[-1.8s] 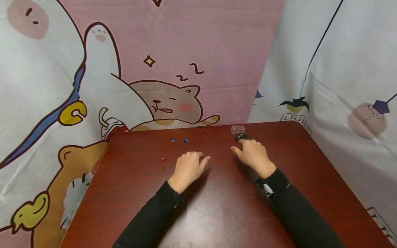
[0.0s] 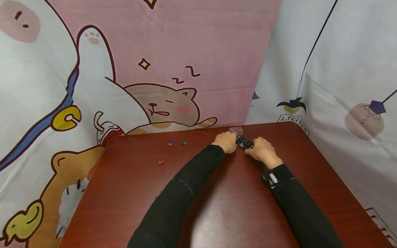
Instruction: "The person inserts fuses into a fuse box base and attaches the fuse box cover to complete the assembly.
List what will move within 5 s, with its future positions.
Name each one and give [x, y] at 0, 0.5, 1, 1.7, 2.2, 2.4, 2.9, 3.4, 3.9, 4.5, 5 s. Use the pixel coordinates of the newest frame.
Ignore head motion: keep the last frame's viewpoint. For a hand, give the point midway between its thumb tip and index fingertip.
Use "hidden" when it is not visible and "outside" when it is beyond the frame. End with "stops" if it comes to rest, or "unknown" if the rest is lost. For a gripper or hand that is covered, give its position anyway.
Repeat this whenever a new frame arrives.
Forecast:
black fuse box base: [244, 143] [245, 142] [235, 146] [214, 157] [211, 161] stops
left hand: [236, 142] [238, 141] [227, 145] [205, 159] [202, 164] stops
right hand: [250, 149] [250, 146] [241, 149] [219, 159] [216, 164] [216, 164] [216, 164] [216, 162] [214, 144] [204, 136] [202, 135]

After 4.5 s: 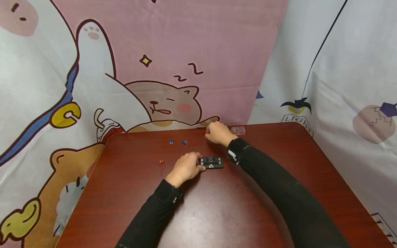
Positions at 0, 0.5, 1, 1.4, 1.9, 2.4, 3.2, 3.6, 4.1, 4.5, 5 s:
small red fuse: [207, 133] hidden hidden hidden hidden hidden hidden hidden [209, 129] [216, 142] [216, 154]
right hand: [206, 136] [203, 135] [204, 134] [204, 134] [204, 135] [205, 137] [205, 137] [206, 134] [208, 133] [215, 143] [215, 156]

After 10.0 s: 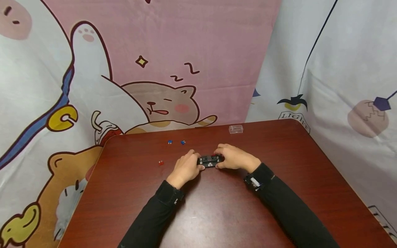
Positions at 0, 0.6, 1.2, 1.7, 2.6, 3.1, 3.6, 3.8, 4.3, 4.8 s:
small red fuse: [161, 163] [161, 163] [161, 162] [161, 162] [162, 162] [163, 161] [165, 158] [168, 155] [185, 150] [202, 152]
left hand: [202, 164] [202, 164] [181, 157] [159, 164] [159, 165] [159, 164] [160, 160] [164, 158] [182, 151] [198, 153]

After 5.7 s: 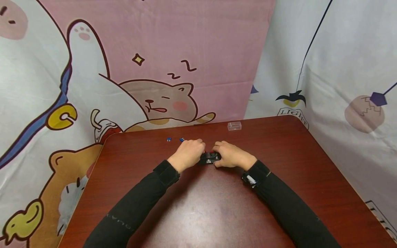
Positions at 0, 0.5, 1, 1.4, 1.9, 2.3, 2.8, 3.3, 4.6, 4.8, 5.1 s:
left hand: [202, 153] [201, 154] [201, 154] [203, 154] [204, 153] [203, 153] [204, 155] [205, 154] [181, 136] [177, 136] [176, 139]

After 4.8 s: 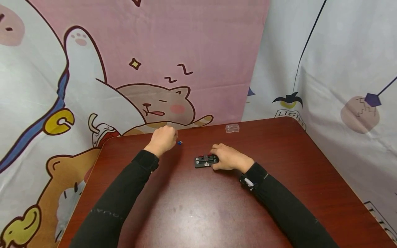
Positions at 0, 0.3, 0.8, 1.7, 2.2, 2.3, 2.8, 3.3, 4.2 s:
small blue fuse: [180, 143] [180, 143] [180, 143] [180, 142] [180, 141] [181, 140] [186, 138] [194, 144] [201, 157]
left hand: [175, 139] [174, 142] [176, 143] [177, 144] [177, 142] [177, 141] [184, 140] [192, 145] [200, 159]

